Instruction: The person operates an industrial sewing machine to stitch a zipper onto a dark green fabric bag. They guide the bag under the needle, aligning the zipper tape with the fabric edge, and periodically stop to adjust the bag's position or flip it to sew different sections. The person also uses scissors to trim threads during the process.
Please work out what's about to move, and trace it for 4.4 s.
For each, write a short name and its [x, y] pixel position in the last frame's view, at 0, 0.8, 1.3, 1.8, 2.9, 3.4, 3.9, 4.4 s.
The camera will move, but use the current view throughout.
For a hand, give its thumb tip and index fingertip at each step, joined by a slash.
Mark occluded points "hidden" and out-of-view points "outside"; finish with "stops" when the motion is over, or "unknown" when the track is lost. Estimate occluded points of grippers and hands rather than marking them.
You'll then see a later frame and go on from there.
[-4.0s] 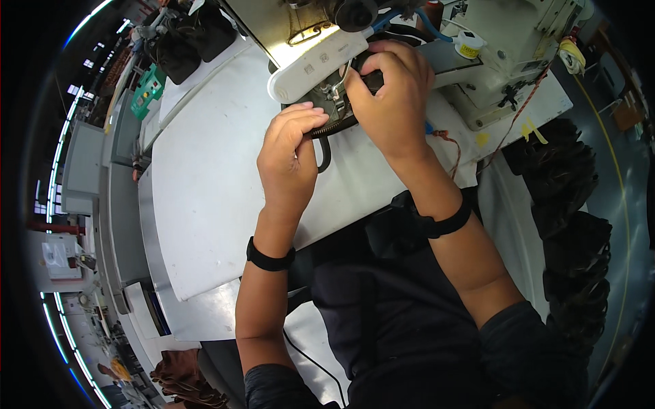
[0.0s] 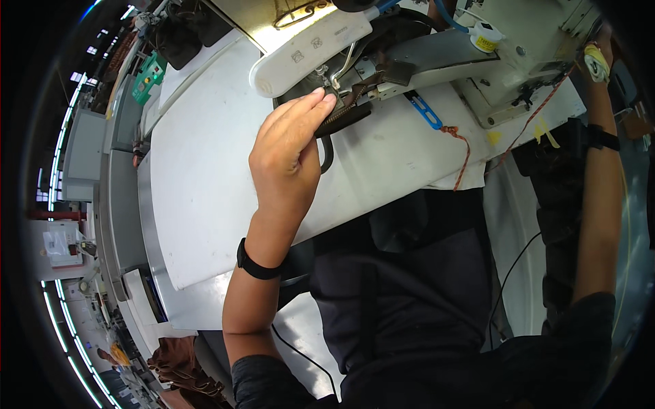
dark green fabric bag: [325, 102] [325, 102] [315, 103] [329, 99] [291, 61] [265, 44] [229, 122] [255, 145]
left hand: [300, 127]/[330, 98] [303, 123]/[332, 101] [304, 123]/[326, 102] [303, 121]/[324, 101] [307, 117]/[317, 76] [261, 93]/[270, 68] [262, 170]/[266, 145] [301, 195]/[315, 163]

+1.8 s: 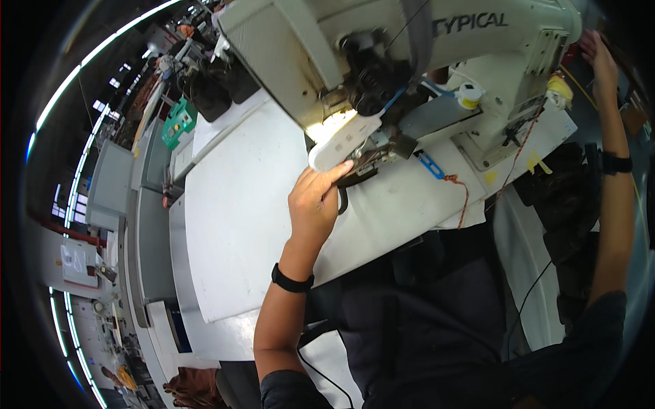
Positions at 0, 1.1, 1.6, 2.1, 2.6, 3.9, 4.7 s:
dark green fabric bag: [348, 164] [316, 132] [292, 115] [268, 182] [292, 201] [287, 208] [234, 205]
blue thread snips: [430, 165] [430, 165] [430, 165] [430, 165] [422, 153] [372, 197] [433, 161]
sewing machine handwheel: [585, 26] [564, 13] [559, 7] [565, 14] [571, 30] stops
left hand: [329, 182]/[345, 166] [331, 178]/[337, 145] [290, 157]/[297, 136] [296, 221]/[299, 202] [329, 241]/[340, 215] [326, 245]/[336, 219] [263, 222]/[251, 202]
right hand: [590, 31]/[579, 27] [570, 9]/[563, 13] outside [576, 28]/[565, 26] [429, 163]/[426, 150] [354, 200]/[365, 201] [421, 164]/[430, 156]

